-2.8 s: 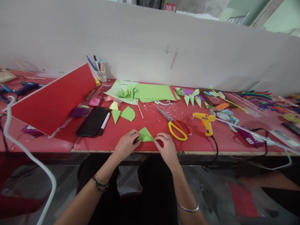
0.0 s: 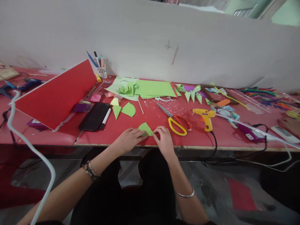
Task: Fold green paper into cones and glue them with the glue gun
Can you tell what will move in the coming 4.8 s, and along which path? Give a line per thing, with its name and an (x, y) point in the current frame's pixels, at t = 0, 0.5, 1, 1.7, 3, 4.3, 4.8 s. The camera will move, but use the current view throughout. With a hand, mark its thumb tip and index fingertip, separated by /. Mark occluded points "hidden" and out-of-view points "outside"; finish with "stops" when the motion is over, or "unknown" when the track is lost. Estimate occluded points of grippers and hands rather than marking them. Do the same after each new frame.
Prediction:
green paper piece: (145, 130) (145, 130) (144, 130) (146, 134) (148, 139) (150, 135) (144, 131)
left hand: (139, 140)/(149, 137) (141, 145)/(147, 137) (136, 144)/(140, 137) (142, 146)/(146, 137) (143, 139)/(151, 135) (149, 140)/(151, 129) (139, 139)/(142, 138)
right hand: (155, 133)/(153, 134) (160, 134)/(154, 132) (153, 140)/(148, 136) (153, 140)/(145, 134) (155, 141)/(151, 140) (151, 141)/(152, 135) (151, 138)/(148, 138)

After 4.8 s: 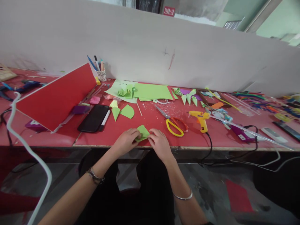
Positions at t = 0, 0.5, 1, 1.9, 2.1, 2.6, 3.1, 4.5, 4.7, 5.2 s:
green paper piece: (143, 133) (143, 132) (142, 132) (142, 133) (143, 133) (142, 133) (142, 133) (143, 136) (143, 136) (142, 138)
left hand: (138, 140)/(141, 139) (139, 138)/(138, 139) (138, 135)/(135, 139) (138, 135)/(134, 140) (138, 136)/(135, 139) (138, 135)/(134, 139) (135, 136)/(130, 139) (137, 146)/(141, 141) (141, 146)/(143, 137) (137, 139)/(142, 138)
right hand: (149, 139)/(147, 139) (150, 139)/(149, 140) (151, 137)/(151, 138) (156, 137)/(155, 135) (156, 136)/(153, 131) (146, 149)/(144, 138) (145, 149)/(144, 138) (141, 149)/(140, 136) (144, 147)/(143, 137) (146, 143)/(143, 143)

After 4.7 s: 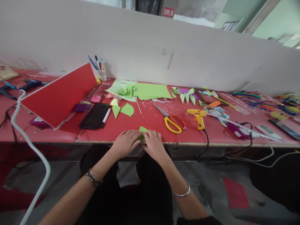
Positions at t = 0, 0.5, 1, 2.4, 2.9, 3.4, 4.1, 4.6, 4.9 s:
left hand: (140, 141)/(142, 134) (136, 136)/(141, 135) (139, 141)/(136, 138) (137, 140)/(138, 137) (137, 137)/(132, 139) (137, 137)/(132, 138) (135, 136)/(141, 132) (136, 137)/(143, 130) (135, 137)/(143, 129)
right hand: (143, 144)/(142, 134) (144, 139)/(142, 139) (142, 136)/(145, 137) (142, 137)/(143, 136) (141, 135)/(143, 136) (142, 133)/(145, 136) (141, 134)/(144, 135) stops

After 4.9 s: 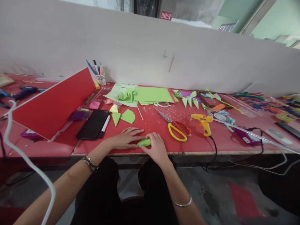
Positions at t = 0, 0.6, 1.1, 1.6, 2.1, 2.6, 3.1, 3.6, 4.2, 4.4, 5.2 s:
green paper piece: (144, 142) (145, 141) (145, 141) (144, 142) (142, 142) (142, 143) (140, 142) (140, 142) (139, 135) stops
yellow glue gun: (204, 121) (204, 121) (204, 121) (204, 121) (204, 121) (204, 121) (204, 121) (204, 121) (203, 120) (203, 114) (161, 130)
left hand: (138, 147)/(146, 137) (134, 147)/(145, 138) (134, 148)/(143, 139) (134, 143)/(143, 139) (135, 148)/(139, 142) (140, 143)/(141, 140) (138, 143)/(137, 143) (136, 148)/(143, 144) (138, 155)/(143, 140) (138, 155)/(141, 140) (138, 154)/(139, 140)
right hand: (142, 145)/(146, 140) (160, 141)/(155, 134) (140, 156)/(139, 146) (146, 154)/(144, 145) (147, 146)/(140, 141) (145, 142)/(143, 143) (146, 141)/(141, 141) (152, 145)/(145, 143) (201, 126)/(206, 124) (199, 121)/(202, 118) (161, 138)/(165, 129)

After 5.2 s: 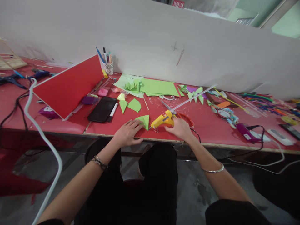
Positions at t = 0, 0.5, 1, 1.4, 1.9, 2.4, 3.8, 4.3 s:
yellow glue gun: (165, 119) (164, 119) (163, 118) (163, 116) (164, 114) (163, 112) (162, 106) (171, 103)
right hand: (165, 126)/(169, 119) (166, 125)/(168, 118) (168, 125)/(168, 118) (167, 123)/(168, 117) (168, 121)/(168, 117) (168, 119)/(169, 112) (167, 114)/(169, 108) (171, 110)/(176, 105)

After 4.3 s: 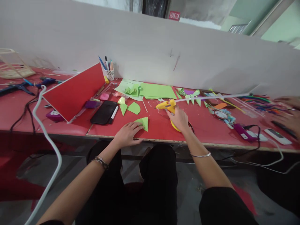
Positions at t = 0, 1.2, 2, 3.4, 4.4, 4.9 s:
green paper piece: (143, 123) (144, 130) (143, 132) (143, 130) (143, 129) (144, 127)
yellow glue gun: (168, 106) (198, 111) (200, 112) (201, 115) stops
left hand: (141, 139)/(144, 128) (138, 139)/(140, 134) (138, 139)/(140, 134) (138, 133)/(140, 132) (139, 129)/(137, 133) (138, 128)/(137, 123)
right hand: (168, 112)/(173, 107) (196, 116)/(201, 114) (204, 121)/(210, 117) (154, 135)/(152, 136) (154, 133)/(153, 134) (153, 131)/(153, 133)

